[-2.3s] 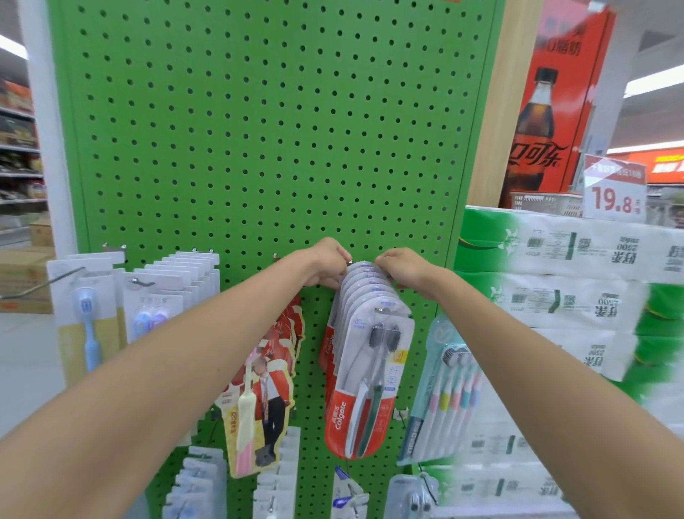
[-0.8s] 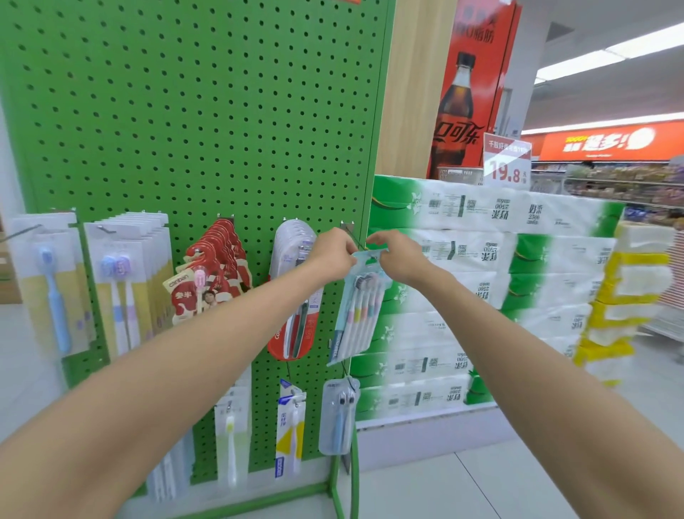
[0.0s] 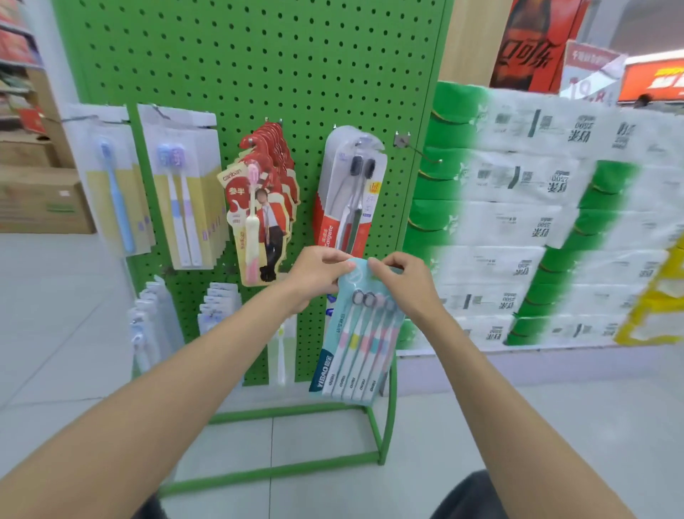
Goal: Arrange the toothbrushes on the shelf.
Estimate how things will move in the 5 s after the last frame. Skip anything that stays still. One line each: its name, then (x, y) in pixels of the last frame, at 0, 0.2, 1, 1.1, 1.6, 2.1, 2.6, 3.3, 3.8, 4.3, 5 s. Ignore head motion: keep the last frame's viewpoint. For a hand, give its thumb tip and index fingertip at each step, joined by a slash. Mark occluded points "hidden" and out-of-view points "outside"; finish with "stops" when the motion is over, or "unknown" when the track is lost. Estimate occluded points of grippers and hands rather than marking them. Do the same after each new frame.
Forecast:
teal five-toothbrush family pack: (359, 334) (339, 352) (320, 365) (321, 366) (319, 362) (310, 365) (308, 377) (328, 377) (333, 357) (382, 336) (430, 226)
left hand: (353, 265)/(356, 266) (331, 289)/(336, 291) (301, 318)/(310, 314) (300, 319)/(308, 316) (318, 307)/(308, 317) (300, 334)/(312, 340) (281, 320)/(314, 336) (298, 316)/(330, 333) (316, 344)/(299, 316) (374, 326)/(363, 292) (419, 225)/(406, 176)
right hand: (368, 262)/(380, 281) (339, 291)/(360, 303) (338, 349)/(322, 359) (324, 398)/(318, 396) (320, 446)/(316, 421) (291, 468)/(322, 375) (328, 386)/(336, 358) (308, 387)/(323, 344) (346, 360)/(337, 350) (399, 336)/(425, 295) (446, 225)/(478, 175)

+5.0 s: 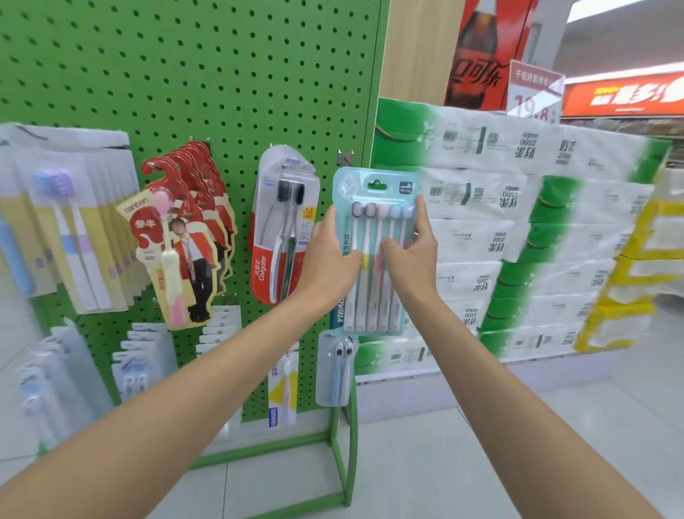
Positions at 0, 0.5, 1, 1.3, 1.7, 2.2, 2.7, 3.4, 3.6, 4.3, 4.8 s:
teal five-toothbrush family pack: (373, 251) (366, 247) (361, 241) stops
pale blue single toothbrush pack: hidden hidden hidden hidden hidden (36, 433) (36, 433) (62, 481) (88, 484) (122, 472) (101, 481)
left hand: (358, 253)/(342, 199) (363, 246)/(325, 206) (330, 278)/(328, 253) (258, 346)/(266, 345) (129, 400)/(136, 397) (3, 429)/outside (29, 414)/(30, 390) (69, 462)/(65, 447) (88, 454)/(87, 444) (101, 437)/(104, 437) (81, 457)/(98, 428)
right hand: (389, 251)/(420, 196) (382, 249)/(407, 206) (383, 272)/(377, 261) (301, 342)/(289, 340) (162, 393)/(148, 389) (48, 404)/(61, 374) (44, 373)/(37, 383) (65, 415)/(76, 434) (95, 426)/(87, 464) outside outside/(126, 503)

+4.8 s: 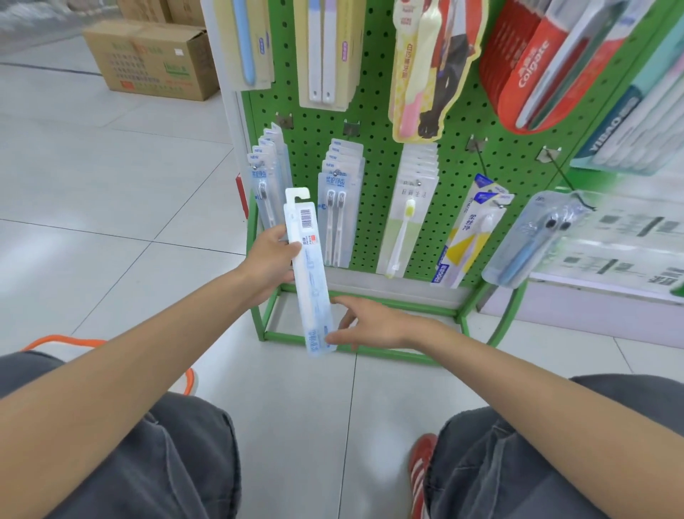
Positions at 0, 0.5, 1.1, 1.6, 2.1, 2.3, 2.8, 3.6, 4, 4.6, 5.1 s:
pale blue single toothbrush pack: (309, 272) (295, 260) (278, 268) (280, 266) (262, 227) (257, 217) (254, 215) (248, 197) (247, 179) stops
pale blue single toothbrush pack: hidden hidden hidden hidden hidden hidden hidden hidden (280, 202) (297, 232) (306, 254)
left hand: (299, 246)/(306, 229) (297, 236)/(308, 226) (282, 242)/(292, 233) (294, 250)/(287, 229) (265, 223)/(261, 223) (255, 212)/(254, 212) (251, 208)/(258, 206) (246, 170)/(254, 152) (247, 167)/(254, 152) (248, 184)/(250, 178) (308, 226)/(306, 217)
right hand: (324, 338)/(324, 296) (303, 218)/(299, 230) (298, 201)/(292, 216) (279, 210)/(285, 206) (286, 195)/(288, 206) (276, 181)/(273, 174) (271, 180)/(267, 175) (274, 156)/(266, 154) (283, 153)/(275, 157) (304, 183)/(296, 190) (319, 187)/(314, 196)

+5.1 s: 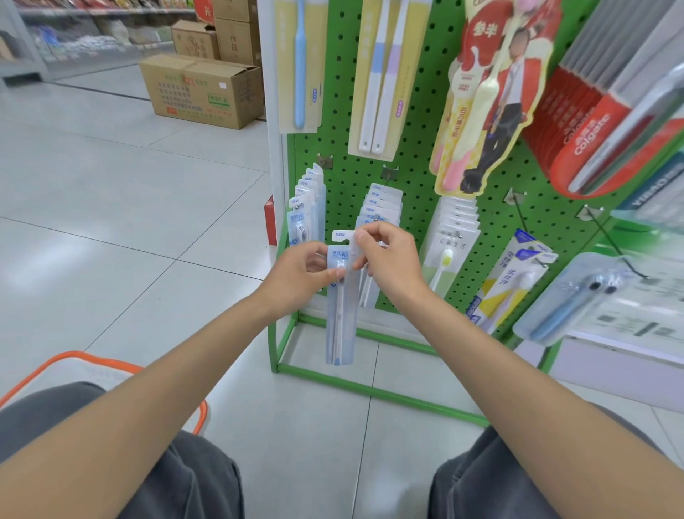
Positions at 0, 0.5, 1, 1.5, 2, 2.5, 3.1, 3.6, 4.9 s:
pale blue single toothbrush pack: (341, 297) (342, 283) (315, 270) (320, 259) (320, 259) (323, 294) (328, 301) (328, 287) (321, 236)
left hand: (345, 269)/(344, 260) (328, 238)/(330, 233) (293, 218)/(293, 212) (325, 225)/(297, 194) (299, 236)/(305, 210) (319, 240)/(337, 237) (329, 245)/(348, 251) (349, 256)/(337, 248) (303, 218)/(296, 190)
right hand: (359, 232)/(355, 241) (349, 245)/(348, 262) (336, 345)/(338, 343) (345, 332)/(327, 297) (321, 349)/(336, 335) (335, 275)/(339, 275) (355, 229)/(351, 236) (344, 218)/(332, 223) (324, 189)/(318, 200)

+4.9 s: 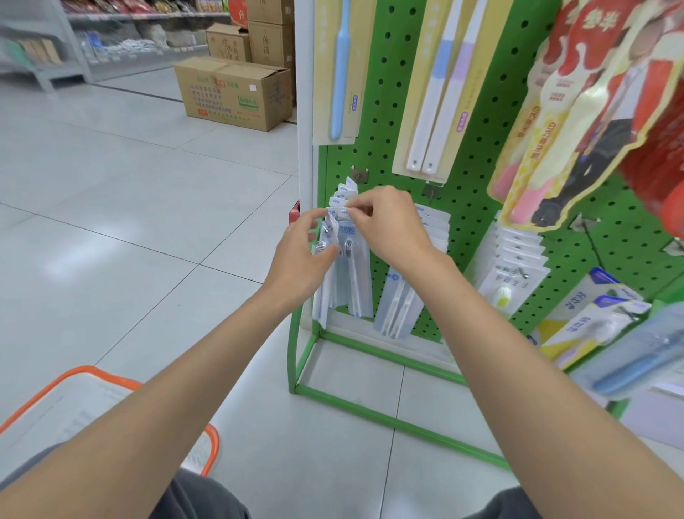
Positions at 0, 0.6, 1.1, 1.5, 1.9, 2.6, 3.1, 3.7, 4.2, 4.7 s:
pale blue single toothbrush pack: (354, 262) (326, 278) hidden hidden hidden hidden hidden hidden hidden hidden
pale blue single toothbrush pack: hidden hidden (345, 265) (355, 263) (359, 299) (376, 334) (353, 302) (343, 279) (327, 287) (346, 331)
left hand: (335, 242)/(328, 210) (334, 238)/(318, 219) (336, 237)/(322, 215) (336, 238)/(323, 219) (325, 260)/(317, 245) (389, 290)/(391, 289) (336, 243)/(341, 246) (317, 212)/(330, 220) (321, 237)/(329, 224) (358, 271)/(375, 266)
right hand: (360, 210)/(352, 221) (348, 214)/(334, 213) (352, 210)/(346, 212) (370, 213)/(365, 218) (385, 235)/(373, 228) (417, 263)/(416, 259) (368, 322)/(371, 337) (338, 385)/(353, 383) (326, 391)/(340, 371) (387, 279)/(394, 278)

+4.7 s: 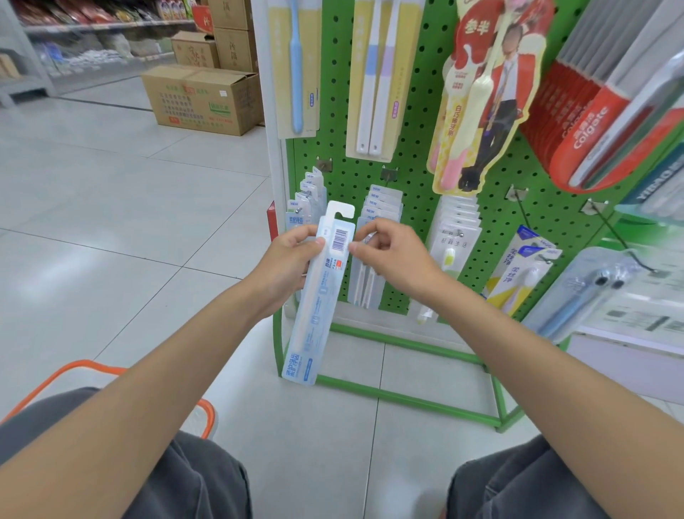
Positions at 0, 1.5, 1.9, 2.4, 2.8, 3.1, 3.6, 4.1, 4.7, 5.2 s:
pale blue single toothbrush pack: (317, 294) (339, 257) (328, 238) (326, 239) (316, 233) hidden hidden hidden hidden hidden
pale blue single toothbrush pack: hidden hidden hidden hidden hidden hidden (324, 233) (331, 256) (340, 291) (319, 265)
left hand: (323, 241)/(338, 236) (298, 207)/(300, 205) (306, 214)/(292, 195) (308, 220)/(293, 194) (304, 223)/(287, 195) (303, 223)/(293, 197) (300, 226)/(291, 201) (299, 232)/(289, 215) (355, 270)/(354, 261) (302, 214)/(303, 219)
right hand: (347, 245)/(354, 245) (355, 192)/(346, 207) (336, 190)/(335, 209) (317, 193)/(313, 201) (319, 191)/(307, 187) (321, 187)/(315, 190) (337, 192)/(330, 196) (346, 206)/(340, 211) (352, 224)/(364, 234) (329, 266)/(334, 292)

